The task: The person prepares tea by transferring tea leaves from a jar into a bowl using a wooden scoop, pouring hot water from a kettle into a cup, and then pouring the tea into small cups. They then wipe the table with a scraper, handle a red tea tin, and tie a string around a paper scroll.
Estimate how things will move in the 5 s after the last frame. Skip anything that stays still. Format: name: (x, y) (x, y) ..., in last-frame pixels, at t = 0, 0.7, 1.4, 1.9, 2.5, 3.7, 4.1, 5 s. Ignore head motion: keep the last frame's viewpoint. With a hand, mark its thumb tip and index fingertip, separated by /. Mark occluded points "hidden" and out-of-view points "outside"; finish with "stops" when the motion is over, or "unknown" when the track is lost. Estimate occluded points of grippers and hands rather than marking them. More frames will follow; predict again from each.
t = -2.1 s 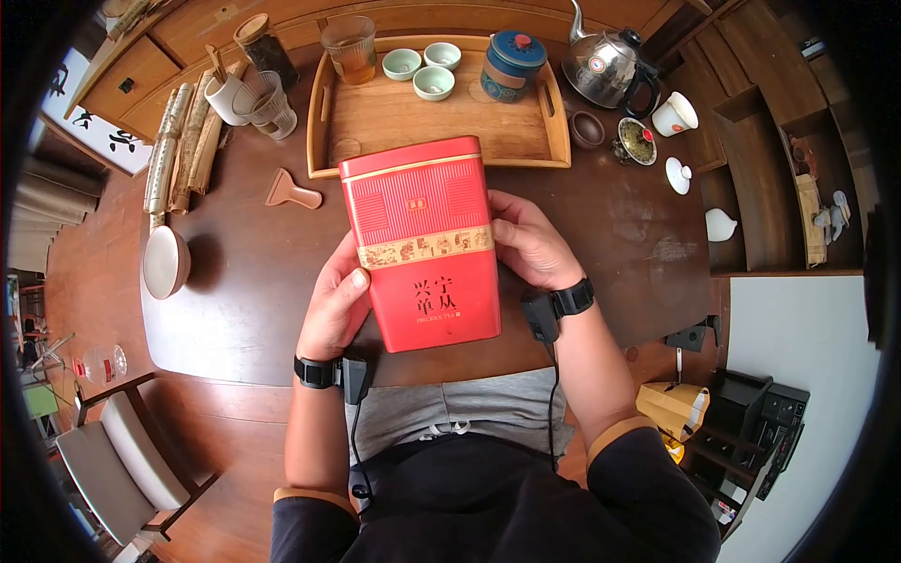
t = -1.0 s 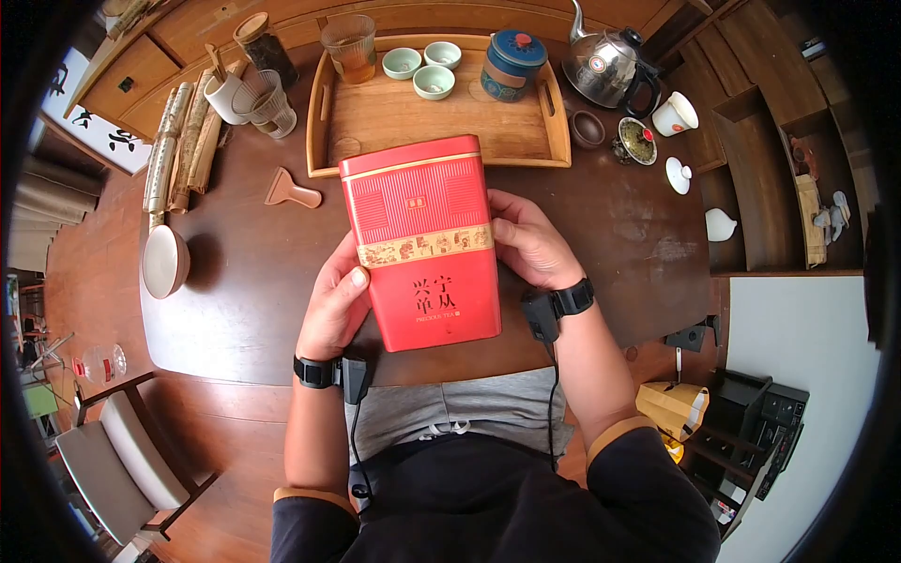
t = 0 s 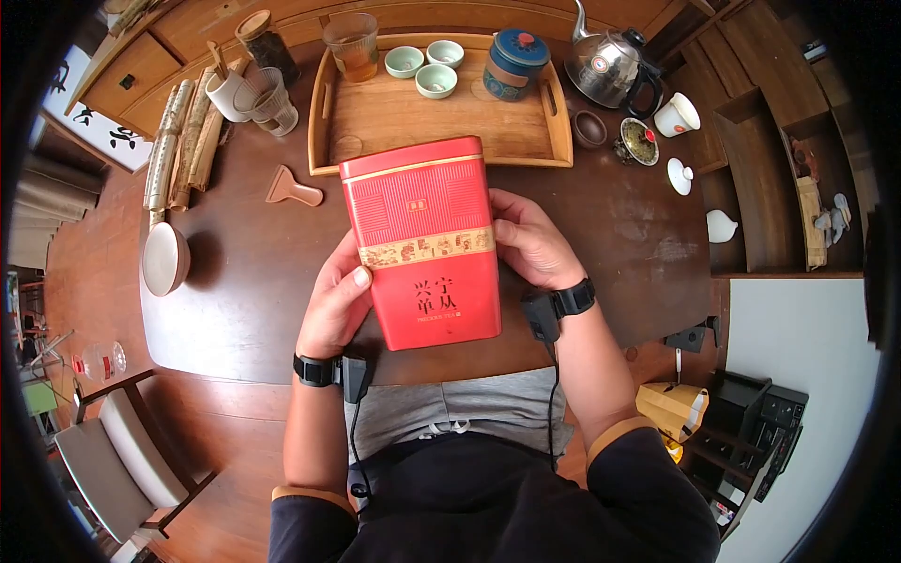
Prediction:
right hand: (493, 222)/(462, 197) (494, 222)/(460, 197) (493, 221)/(460, 199) (490, 222)/(460, 199) (490, 224)/(462, 200) (502, 203)/(471, 193) (500, 204)/(469, 192) (503, 209)/(484, 214)

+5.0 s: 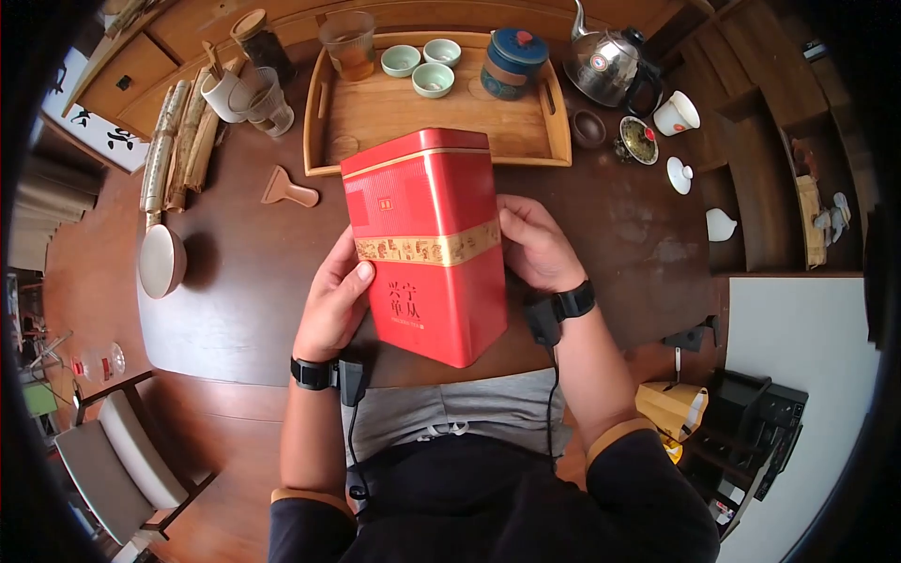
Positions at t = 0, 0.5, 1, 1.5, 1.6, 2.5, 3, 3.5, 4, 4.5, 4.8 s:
red tea tin with gold band: (427, 246) (440, 259) (441, 259) (441, 289) (442, 288) (443, 283) (442, 281) (448, 277) (426, 263) stops
left hand: (371, 263)/(376, 215) (383, 263)/(393, 221) (394, 279)/(389, 215) (400, 302)/(373, 203) (400, 302)/(374, 203) (393, 299)/(373, 206) (395, 297)/(369, 204) (396, 289)/(364, 203) (378, 291)/(353, 204) (375, 299)/(346, 202) unknown
right hand: (500, 209)/(481, 215) (505, 229)/(488, 242) (498, 232)/(468, 212) (466, 254)/(460, 222) (466, 253)/(459, 220) (463, 245)/(455, 215) (463, 241)/(453, 214) (512, 226)/(460, 200) (501, 215)/(459, 192) (491, 216)/(455, 190) (488, 215)/(454, 190)

